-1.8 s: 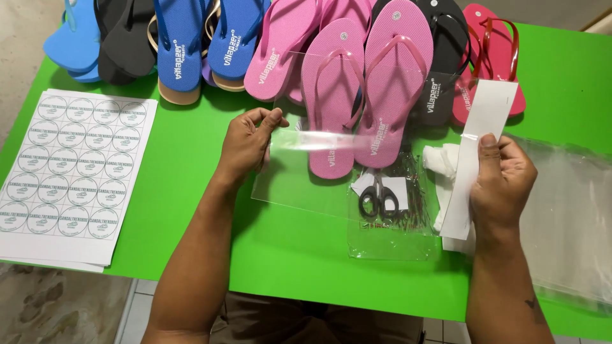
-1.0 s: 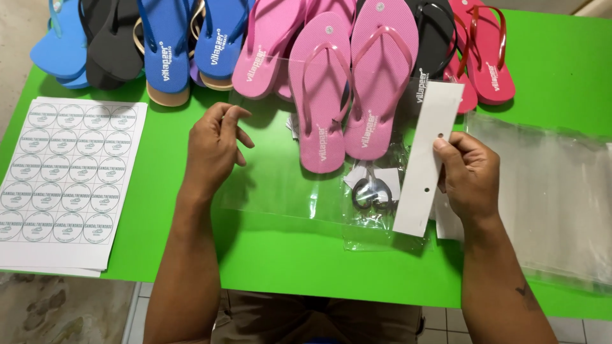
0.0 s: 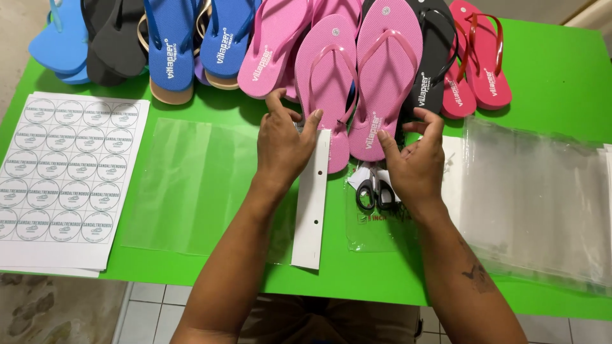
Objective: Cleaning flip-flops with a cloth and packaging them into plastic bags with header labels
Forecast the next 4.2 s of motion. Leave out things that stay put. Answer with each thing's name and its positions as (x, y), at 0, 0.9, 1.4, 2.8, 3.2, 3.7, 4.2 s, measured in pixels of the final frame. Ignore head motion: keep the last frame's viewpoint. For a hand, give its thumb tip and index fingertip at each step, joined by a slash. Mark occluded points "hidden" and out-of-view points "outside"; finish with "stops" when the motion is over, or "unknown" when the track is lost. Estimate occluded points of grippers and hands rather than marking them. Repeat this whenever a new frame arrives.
pair of pink flip-flops: (356, 86) (392, 78) (385, 80) (376, 83) (400, 139) (409, 122) (391, 119)
left hand: (319, 113)/(283, 92) (331, 104)/(330, 80) (358, 144)/(342, 125) (365, 153)/(349, 137) (333, 185)/(338, 158) (329, 118)/(332, 120) (312, 107)/(311, 123)
right hand: (385, 133)/(420, 114) (423, 123)/(420, 120) (394, 128)/(405, 123) (387, 136)/(397, 129) (511, 111)/(495, 92) (469, 112)/(489, 95) (439, 129)/(461, 91)

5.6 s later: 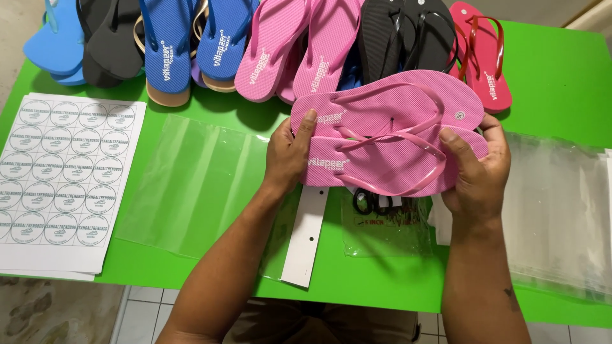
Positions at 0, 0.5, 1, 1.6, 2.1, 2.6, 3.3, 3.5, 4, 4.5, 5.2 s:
clear plastic bag with white header card: (223, 193) (223, 193) (223, 193) (229, 194) (227, 199) (233, 199) (254, 205) (261, 192) (251, 180) (263, 184) (260, 184)
pair of pink flip-flops: (390, 134) (395, 148) (440, 153) (428, 195) (402, 212) (396, 220) (328, 221) (333, 208) (326, 205) (323, 201) (312, 199)
left hand: (313, 113)/(317, 132) (322, 121)/(317, 146) (337, 192)/(317, 166) (305, 201)/(303, 171) (295, 197)/(298, 168) (310, 193)/(309, 160) (338, 206)/(340, 158) (339, 211)/(337, 171) (299, 256)/(307, 206) (318, 263)/(332, 228) (337, 234)/(331, 187)
right hand: (447, 130)/(470, 111) (442, 152)/(472, 105) (492, 167)/(536, 133) (481, 204)/(510, 162) (450, 208)/(461, 169) (430, 233)/(471, 184) (367, 242)/(384, 202) (369, 229)/(388, 201) (373, 232)/(375, 201) (366, 228)/(377, 198) (347, 243)/(366, 218)

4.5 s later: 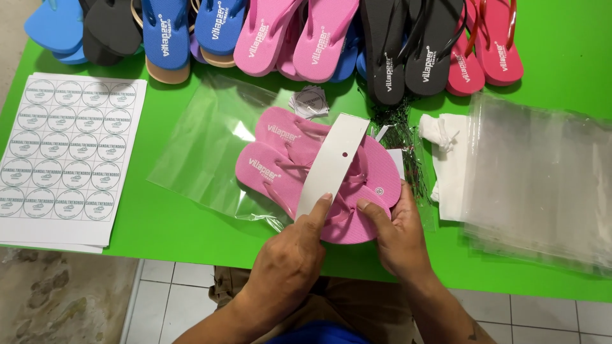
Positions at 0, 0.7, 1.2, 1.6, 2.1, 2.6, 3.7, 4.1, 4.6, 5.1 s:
clear plastic bag with white header card: (258, 155) (253, 153) (276, 173) (284, 164) (303, 169) (298, 169) (297, 173) (294, 172) (293, 170) (289, 165)
pair of pink flip-flops: (320, 175) (309, 171) (281, 167) (274, 154) (285, 158) (284, 167) (280, 168) (276, 164) (272, 164) (269, 160)
left hand: (314, 234)/(327, 198) (333, 204)/(325, 154) (366, 218)/(388, 176) (389, 219)/(372, 167) (232, 133)/(240, 125) (228, 133)/(239, 123) (218, 135)/(217, 110) (204, 131)/(209, 105) (207, 127)/(208, 107) (225, 135)/(223, 111)
right hand: (363, 201)/(376, 172) (343, 214)/(363, 189) (338, 211)/(346, 187) (326, 187)/(316, 174) (345, 151)/(360, 140) (346, 179)/(343, 170) (332, 183)/(326, 172) (331, 206)/(332, 177) (331, 213)/(324, 173) (336, 210)/(335, 184)

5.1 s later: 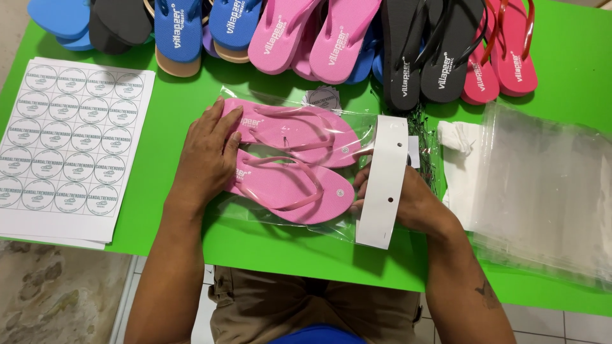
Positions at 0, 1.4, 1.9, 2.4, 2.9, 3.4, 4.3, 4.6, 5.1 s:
left hand: (241, 134)/(240, 109) (275, 120)/(268, 103) (310, 102)/(299, 90) (311, 99)/(303, 94) (311, 103)/(306, 99) (309, 87)/(312, 72) (317, 102)/(319, 100) (339, 108)/(320, 98) (327, 103)/(324, 100)
right hand: (351, 216)/(350, 189) (390, 153)/(400, 184) (378, 171)/(394, 184) (378, 171)/(391, 182) stops

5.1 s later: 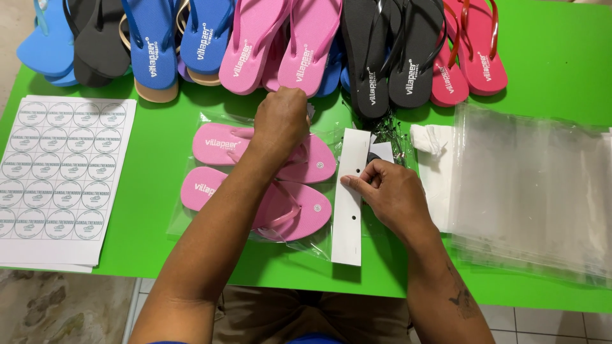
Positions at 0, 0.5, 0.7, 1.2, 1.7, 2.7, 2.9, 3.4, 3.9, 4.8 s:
clear plastic bag with white header card: (269, 187) (264, 195) (255, 205) (255, 203) (255, 203) (255, 203) (255, 203) (255, 203) (255, 203) (254, 196)
pair of pink flip-flops: (260, 181) (254, 186) (245, 195) (239, 193) stops
small square paper label with round logo: hidden (299, 113) (299, 113) (299, 113) (297, 115) (308, 134) (319, 147) (317, 162) (327, 163) (355, 203)
left hand: (299, 116)/(295, 113) (295, 128)/(291, 130) (292, 138)/(289, 137) (287, 139)/(295, 123) (286, 138)/(293, 124) (300, 135)/(299, 125) (307, 149)/(307, 156) (312, 154)/(309, 162) (316, 153)/(308, 156) (377, 255)/(347, 251)
right hand: (348, 180)/(362, 187) (350, 168)/(365, 183) (357, 151)/(365, 170) (316, 123)/(314, 117) (313, 127)/(314, 119) (318, 129)/(316, 147) (346, 131)/(333, 143) (333, 161)/(331, 165) (346, 157)/(347, 167) (366, 195)/(368, 210)

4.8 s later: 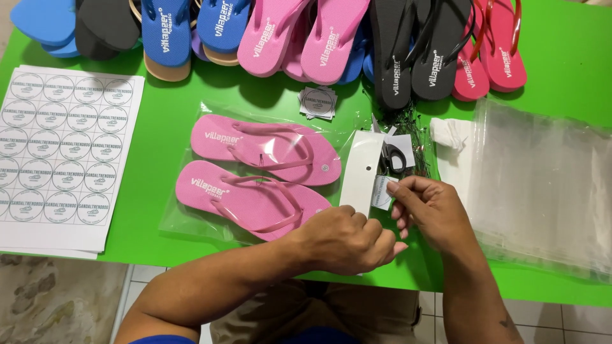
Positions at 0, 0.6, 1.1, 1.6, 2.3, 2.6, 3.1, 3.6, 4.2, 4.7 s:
clear plastic bag with white header card: (273, 183) (277, 183) (276, 182) (278, 189) (306, 180) (323, 180) (341, 185) (342, 180) (339, 179) (338, 172)
pair of pink flip-flops: (259, 177) (259, 177) (259, 177) (259, 177) (286, 179) (311, 192) (338, 203) (338, 200) (336, 197) (333, 188)
small square paper label with round logo: (383, 193) (332, 183) (323, 188) (330, 171) (335, 171) (337, 143) (342, 146) (344, 144) (338, 141) (334, 136)
left hand: (404, 246)/(373, 241) (408, 240)/(372, 247) (411, 242)/(373, 247) (361, 154)/(357, 158) (360, 109)/(352, 111) (308, 79)/(296, 90) (298, 95)/(302, 108) (303, 102)/(298, 115) (308, 100)/(311, 112) (299, 93)/(304, 104)
right hand: (390, 187)/(390, 201) (345, 179)/(357, 200) (334, 187)/(367, 195) (409, 161)/(389, 178) (398, 145)/(401, 127) (434, 107)/(401, 104) (402, 115)/(396, 124) (413, 107)/(398, 126) (410, 110)/(406, 129) (403, 111)/(401, 124)

